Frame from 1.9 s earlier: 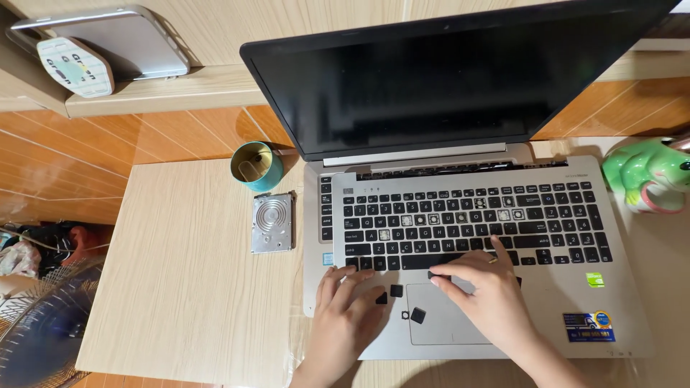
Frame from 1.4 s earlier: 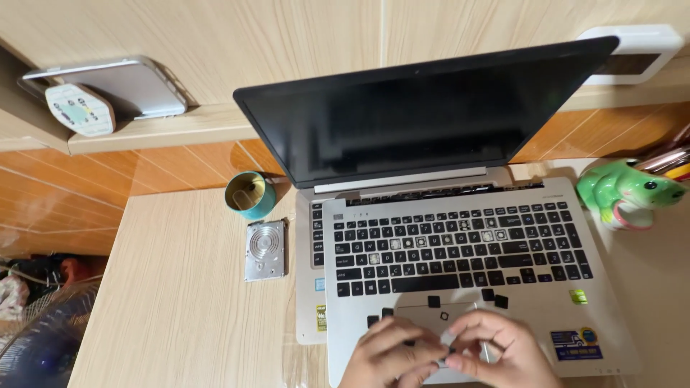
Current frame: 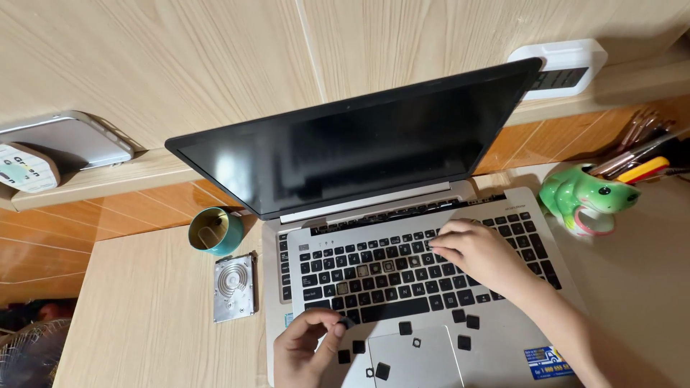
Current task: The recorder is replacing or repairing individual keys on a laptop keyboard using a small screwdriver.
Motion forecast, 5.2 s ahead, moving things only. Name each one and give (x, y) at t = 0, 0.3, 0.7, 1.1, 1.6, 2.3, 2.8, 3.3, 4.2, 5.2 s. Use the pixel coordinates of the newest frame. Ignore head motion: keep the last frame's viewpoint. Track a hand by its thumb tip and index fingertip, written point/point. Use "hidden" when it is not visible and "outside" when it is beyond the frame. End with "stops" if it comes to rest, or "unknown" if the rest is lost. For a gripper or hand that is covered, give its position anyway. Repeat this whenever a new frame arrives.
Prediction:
black square keycap: (345, 322) (346, 320) (355, 326) (368, 336) (391, 340) stops
left hand: (340, 328)/(338, 319) (341, 325)/(339, 317) (350, 329)/(347, 321) (363, 339)/(361, 331) (384, 344)/(382, 335) (192, 310)/(196, 299) (265, 309)/(267, 312) (279, 301)/(279, 305) (296, 304)/(294, 306) (304, 316)/(305, 313)
right hand: (437, 251)/(436, 243) (435, 250)/(435, 243) (449, 244)/(436, 240) (435, 263)/(420, 257) (430, 262)/(430, 260) (490, 309)/(482, 287) (561, 292)/(578, 275) (628, 177)/(658, 167) (642, 154)/(662, 149) (643, 149)/(645, 151)

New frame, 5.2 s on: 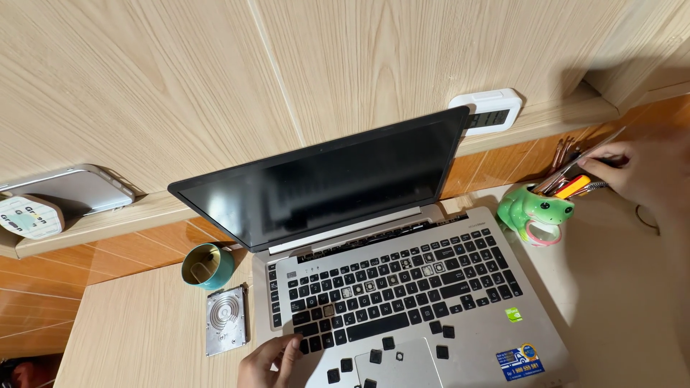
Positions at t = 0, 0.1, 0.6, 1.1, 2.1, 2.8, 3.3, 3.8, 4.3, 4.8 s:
small yellow and black screwdriver: hidden hidden (599, 174) (623, 158) (335, 320) (344, 310) (341, 328) (339, 324) (341, 328) (335, 326)
left hand: (296, 341)/(298, 339) (296, 342)/(298, 339) (296, 349)/(298, 346) (297, 350)/(300, 347) (329, 342)/(333, 319) (334, 346)/(335, 337) (335, 361)/(341, 324) (337, 350)/(339, 319) (335, 360)/(340, 324) (340, 356)/(332, 324)
right hand: (582, 163)/(585, 164) (577, 167)/(586, 164) (590, 166)/(591, 169) (646, 286)/(633, 286) (395, 296)/(369, 283) (400, 292)/(357, 291) (364, 303)/(359, 290) (369, 298)/(358, 290) (360, 301)/(362, 292) (379, 302)/(360, 292)

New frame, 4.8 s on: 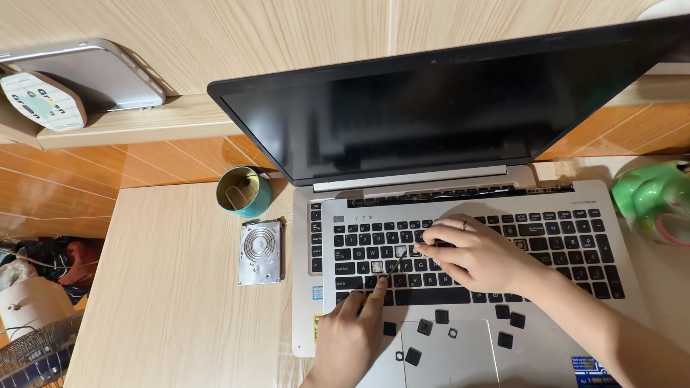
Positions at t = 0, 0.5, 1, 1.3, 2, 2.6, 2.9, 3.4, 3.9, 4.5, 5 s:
small yellow and black screwdriver: (383, 281) (390, 276) (391, 269) (392, 264) (384, 277) (380, 284) (387, 277) (389, 277) (383, 274) (385, 281) (393, 261)
left hand: (384, 315)/(380, 279) (372, 314)/(387, 277) (396, 282)/(393, 292) (369, 283)/(386, 272) (371, 305)/(384, 274) (370, 310)/(380, 281) (378, 292)/(385, 279) (375, 319)/(389, 275) (379, 292)/(383, 275) (373, 311)/(390, 274) (388, 270)/(392, 266)
right hand: (439, 266)/(418, 250) (439, 263)/(425, 253) (437, 261)/(423, 251) (437, 264)/(425, 253) (417, 260)/(422, 253) (427, 263)/(419, 254) (434, 263)/(425, 256) (426, 263)/(418, 251) stops

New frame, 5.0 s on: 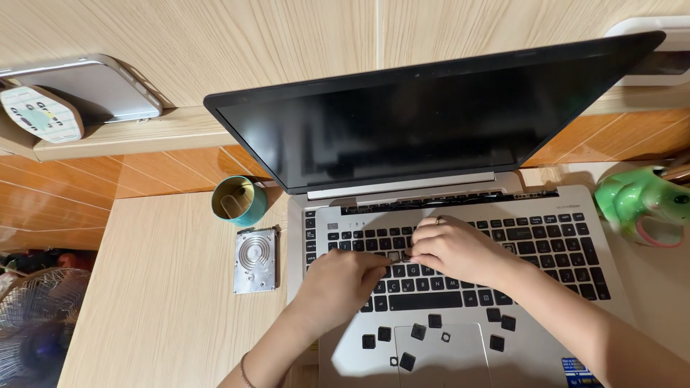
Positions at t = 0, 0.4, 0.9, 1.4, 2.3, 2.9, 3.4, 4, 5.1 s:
small yellow and black screwdriver: (386, 264) (349, 282) (348, 288) (346, 290) (343, 269) (333, 282) stops
black square keycap: (418, 331) (418, 331) (418, 331) (418, 331) (418, 331) (418, 331) (418, 331) (408, 329) (431, 349)
square plastic key hinge clip: hidden hidden hidden hidden (470, 316) (426, 357) (372, 345) (341, 341) (403, 357)
left hand: (381, 273)/(385, 268) (341, 301)/(348, 280) (341, 306)/(347, 289) (339, 309)/(344, 289) (338, 294)/(341, 267) (411, 366)/(430, 349) (368, 352)/(370, 340) (338, 347)/(340, 336) (396, 362)/(404, 354)
right hand: (414, 263)/(417, 259) (411, 253)/(409, 248) (409, 249)/(408, 244) (404, 248)/(403, 244) (487, 323)/(477, 322) (441, 356)/(434, 359) (460, 329)/(457, 313) (414, 342)/(414, 321) (442, 360)/(439, 332)

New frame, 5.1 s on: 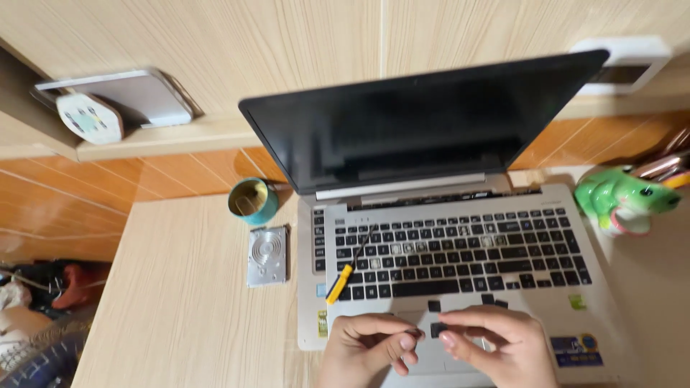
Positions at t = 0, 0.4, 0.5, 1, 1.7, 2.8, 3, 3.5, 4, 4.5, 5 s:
black square keycap: (438, 330) (455, 280) (463, 275) (583, 223) (578, 221) (468, 281) stops
square plastic key hinge clip: (414, 333) (449, 290) (454, 281) (403, 254) (400, 274) (395, 295) (393, 294) (392, 293) stops
small plastic key hinge clip: hidden hidden hidden hidden hidden hidden (466, 218) (477, 217) (490, 251) hidden hidden
left hand: (408, 337)/(415, 331) (442, 297)/(448, 290) (451, 290)/(455, 279) (402, 264)/(405, 253) (400, 281)/(402, 277) (390, 297)/(390, 295) (388, 296)/(388, 294) (386, 295)/(386, 292) stops
right hand: (449, 338)/(445, 314) (469, 294)/(468, 264) (474, 286)/(473, 258) (592, 230)/(591, 207) (606, 220)/(605, 206) (473, 228)/(472, 220) (478, 228)/(473, 221) (484, 218)/(478, 216) (496, 256)/(493, 254) (476, 275)/(477, 267) (491, 262)/(487, 252)

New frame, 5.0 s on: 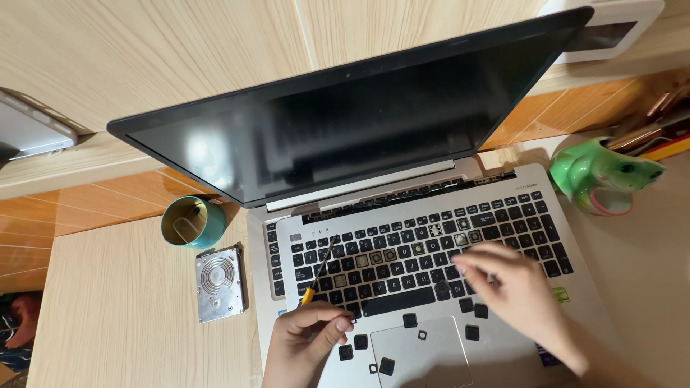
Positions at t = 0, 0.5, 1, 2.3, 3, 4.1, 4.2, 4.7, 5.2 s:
small yellow and black screwdriver: (313, 285) (313, 285) (313, 285) (313, 285) (313, 285) (313, 285) (307, 297) (353, 310) (362, 298)
square plastic key hinge clip: (353, 320) (356, 314) (354, 316) (353, 317) (351, 318) (387, 347) stops
left hand: (346, 322)/(350, 318) (348, 321)/(353, 316) (347, 324)/(352, 319) (343, 326)/(350, 320) (342, 327)/(348, 321) (320, 327)/(313, 307) (305, 319)/(299, 295) (350, 335)/(349, 312) (353, 329)/(358, 299)
right hand: (462, 274)/(457, 262) (502, 276)/(498, 261) (449, 301)/(445, 287) (456, 299)/(454, 291) (454, 306)/(447, 294) (461, 306)/(460, 292) (456, 293)/(454, 279) (414, 270)/(394, 262) (417, 275)/(393, 262)

